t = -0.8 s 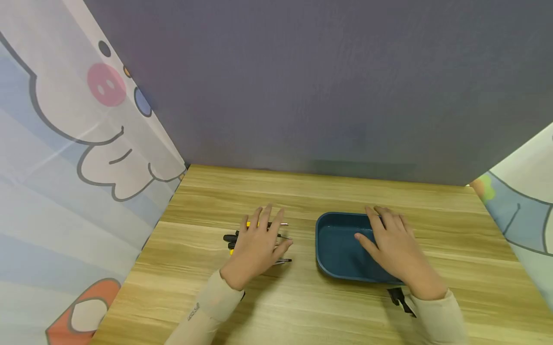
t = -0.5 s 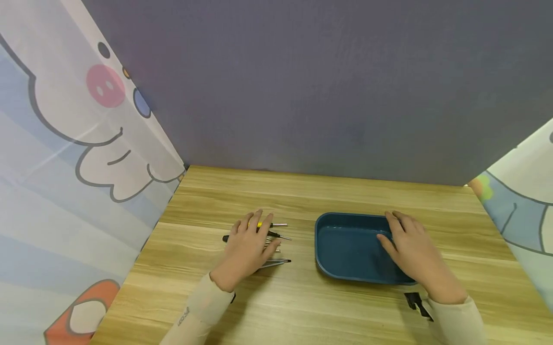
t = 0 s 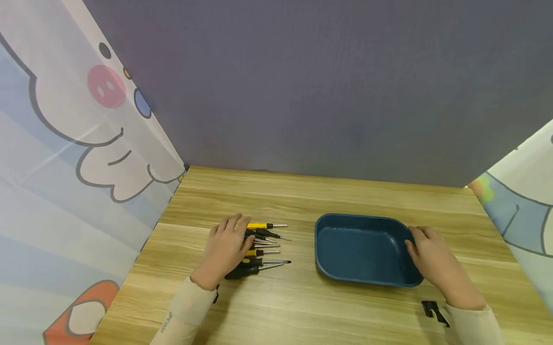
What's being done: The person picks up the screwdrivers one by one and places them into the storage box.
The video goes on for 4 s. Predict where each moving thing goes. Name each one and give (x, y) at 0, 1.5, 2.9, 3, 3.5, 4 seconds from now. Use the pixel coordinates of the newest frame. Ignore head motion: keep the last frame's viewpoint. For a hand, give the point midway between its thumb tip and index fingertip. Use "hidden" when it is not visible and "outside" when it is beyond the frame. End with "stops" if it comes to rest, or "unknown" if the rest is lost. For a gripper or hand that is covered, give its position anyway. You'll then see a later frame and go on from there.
yellow-handled slim screwdriver: (264, 225) (264, 225) (269, 216) (275, 214) (325, 214) (368, 232)
left hand: (249, 232) (236, 234) (259, 221) (265, 221) (313, 223) (358, 239)

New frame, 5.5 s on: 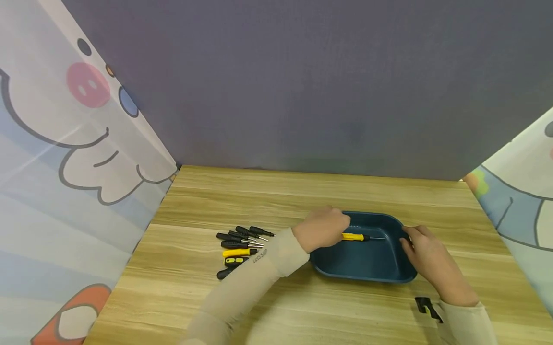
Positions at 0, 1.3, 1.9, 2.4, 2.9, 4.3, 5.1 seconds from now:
large black screwdriver: (225, 273) (225, 273) (225, 273) (240, 274) (245, 274) (339, 228) (367, 229)
left hand: (342, 238) (233, 271) (232, 278) (233, 272) (236, 277) (331, 238) (366, 236)

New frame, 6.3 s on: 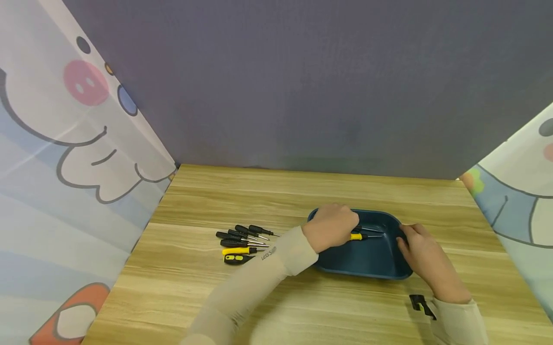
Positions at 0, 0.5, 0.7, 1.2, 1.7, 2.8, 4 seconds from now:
black screwdriver with yellow markings: (247, 259) (247, 259) (247, 259) (247, 259) (247, 259) (251, 258) (339, 225)
left hand: (351, 236) (309, 241) (287, 242) (250, 259) (242, 265) (243, 266) (329, 233)

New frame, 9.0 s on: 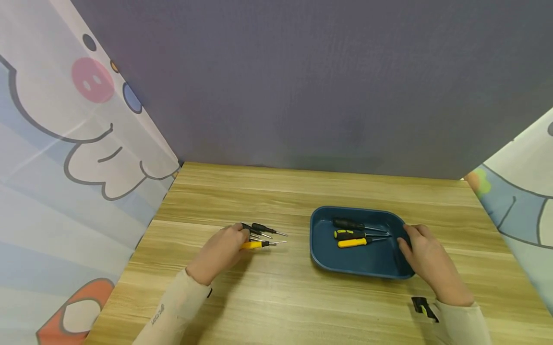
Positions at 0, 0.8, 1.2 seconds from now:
yellow-handled nut driver: (258, 244) (331, 219) (360, 221)
left hand: (243, 252) (314, 224) (343, 226)

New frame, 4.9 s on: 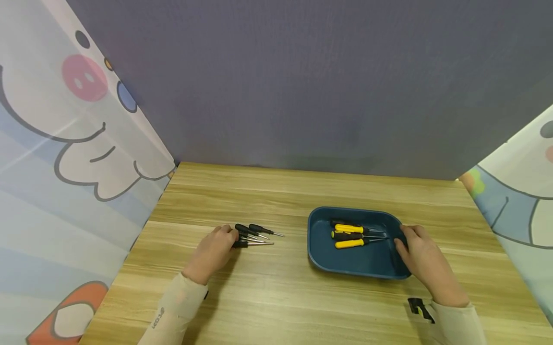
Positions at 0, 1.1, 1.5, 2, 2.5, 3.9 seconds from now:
black-handled nut driver: (245, 243) (249, 243) (272, 233) (321, 221) (366, 221) (362, 223)
left hand: (230, 249) (234, 249) (256, 240) (309, 227) (353, 228) (352, 224)

